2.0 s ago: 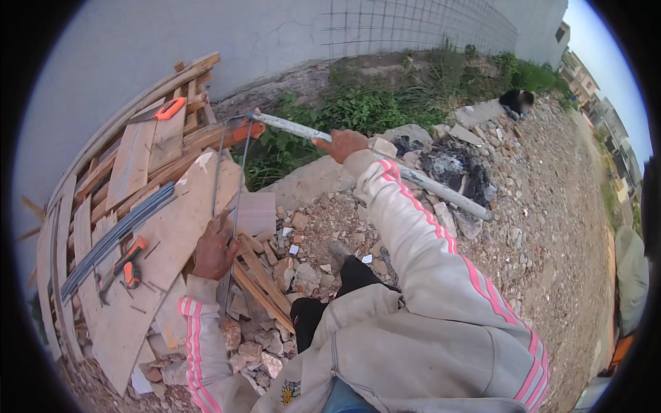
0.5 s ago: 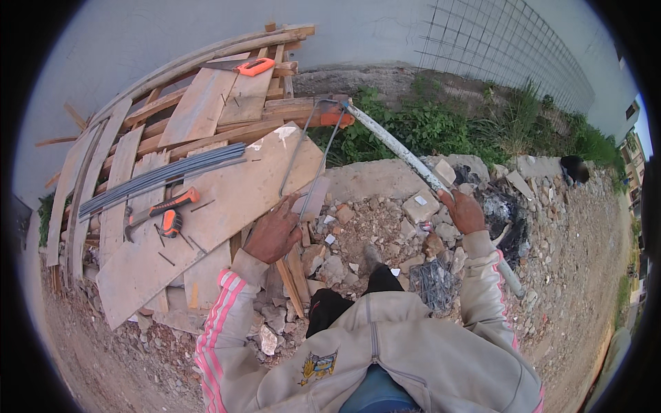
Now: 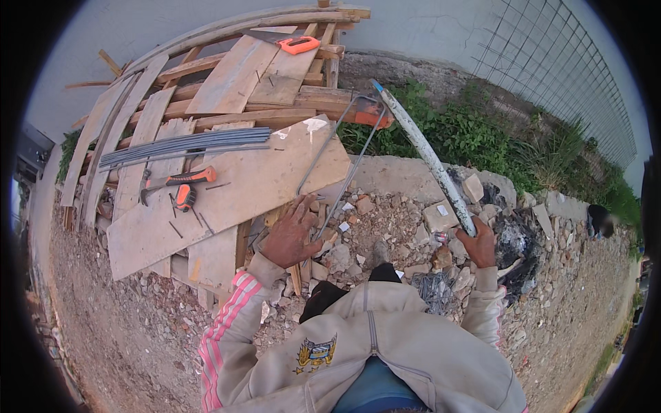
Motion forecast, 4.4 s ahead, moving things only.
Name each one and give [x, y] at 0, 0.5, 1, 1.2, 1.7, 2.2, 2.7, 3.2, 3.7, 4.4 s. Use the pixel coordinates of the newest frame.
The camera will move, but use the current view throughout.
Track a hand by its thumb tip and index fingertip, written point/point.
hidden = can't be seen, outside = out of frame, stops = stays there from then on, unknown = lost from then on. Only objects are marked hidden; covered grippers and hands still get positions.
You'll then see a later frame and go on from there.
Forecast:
white metal rebar bending bar with blue hook: [446, 182] [325, 184] [386, 140] [457, 91] [456, 18] [509, 41] [532, 106] [507, 125] [450, 108] [409, 91]
bent steel rebar stirrup: [336, 165] [345, 161] [349, 172] [398, 107] [413, 55] [448, 78] [437, 124] [399, 86] [376, 76] [338, 101]
left hand: [318, 242]/[312, 223] [305, 205]/[296, 190] [332, 152]/[333, 145] [367, 94]/[361, 89] [410, 67]/[404, 66] [413, 74]/[409, 75] [391, 119]/[395, 118] [406, 82]/[410, 72] [409, 92]/[400, 82] [358, 103]/[369, 113]
right hand: [457, 229]/[462, 224] [326, 221]/[331, 221] [366, 189]/[372, 189] [411, 131]/[418, 124] [429, 50]/[430, 47] [489, 80]/[476, 72] [514, 155]/[507, 155] [488, 167]/[491, 163] [453, 148]/[448, 143] [410, 112]/[416, 113]

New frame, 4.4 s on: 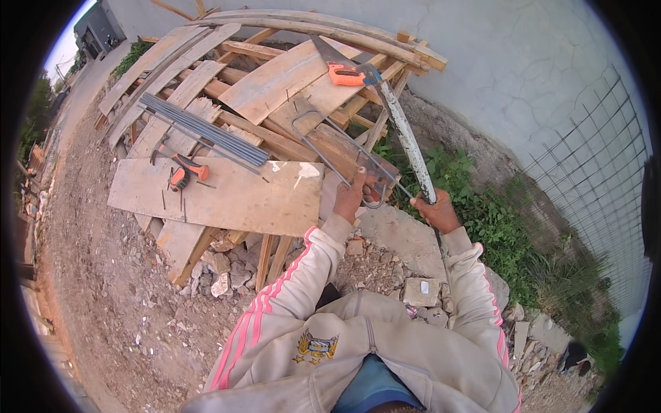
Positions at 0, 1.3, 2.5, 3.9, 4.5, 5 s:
white metal rebar bending bar with blue hook: [423, 178] [400, 172] [459, 197] [434, 251] [434, 272] [431, 270]
left hand: [363, 168]/[372, 181] [336, 129]/[311, 112] [338, 133]/[308, 110] unknown
right hand: [412, 201]/[419, 203] [396, 201]/[402, 205] [479, 202]/[481, 192] [464, 283]/[473, 282] [442, 308]/[451, 300] [443, 307]/[451, 302]

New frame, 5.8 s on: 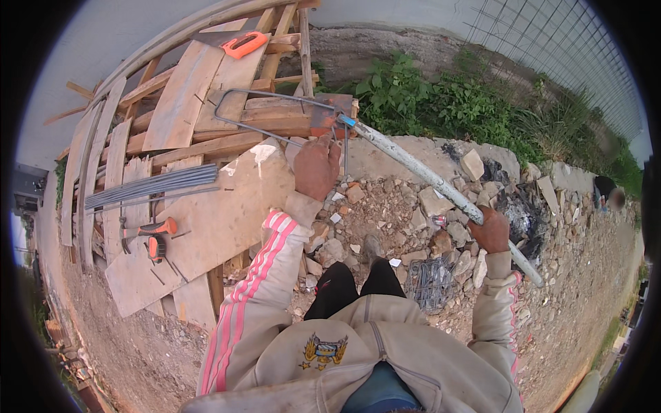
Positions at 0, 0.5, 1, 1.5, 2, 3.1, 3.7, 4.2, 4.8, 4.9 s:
white metal rebar bending bar with blue hook: [442, 186] [427, 211] [424, 223] [423, 214] [430, 191] [373, 104] [359, 90] stops
bent steel rebar stirrup: [281, 117] [279, 116] [278, 116] [277, 117] [285, 116] [290, 155] [298, 166] [301, 175] stops
left hand: [335, 146]/[332, 138] [337, 156]/[332, 147] [331, 146]/[331, 145] [337, 150]/[333, 145] [284, 98]/[278, 84] [286, 181]/[260, 146] [317, 196]/[272, 164] [323, 199]/[280, 166] [260, 249]/[271, 257] [256, 251]/[275, 257]
right hand: [470, 222]/[477, 213] [444, 254]/[452, 247] [432, 260]/[442, 254] [431, 256]/[442, 252] [413, 238]/[419, 238] [359, 134]/[365, 140] [355, 119]/[364, 124] stops

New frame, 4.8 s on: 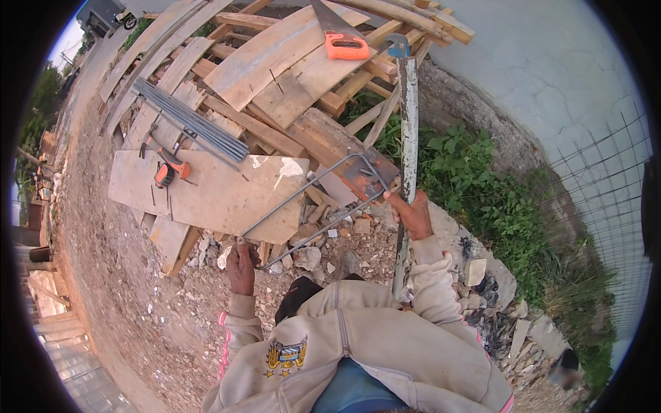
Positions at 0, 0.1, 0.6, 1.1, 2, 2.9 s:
white metal rebar bending bar with blue hook: [409, 167] [410, 167] [410, 170] [407, 168] [422, 183] [427, 220]
left hand: [242, 238]/[247, 248] [239, 236]/[251, 249] [232, 226]/[240, 246] [314, 220]/[276, 185] [344, 207]/[329, 165] [348, 210]/[332, 165]
right hand: [387, 194]/[392, 202] [388, 194]/[393, 202] [388, 197]/[394, 204] [384, 194]/[391, 202] [409, 210]/[416, 219] [404, 253]/[410, 261]

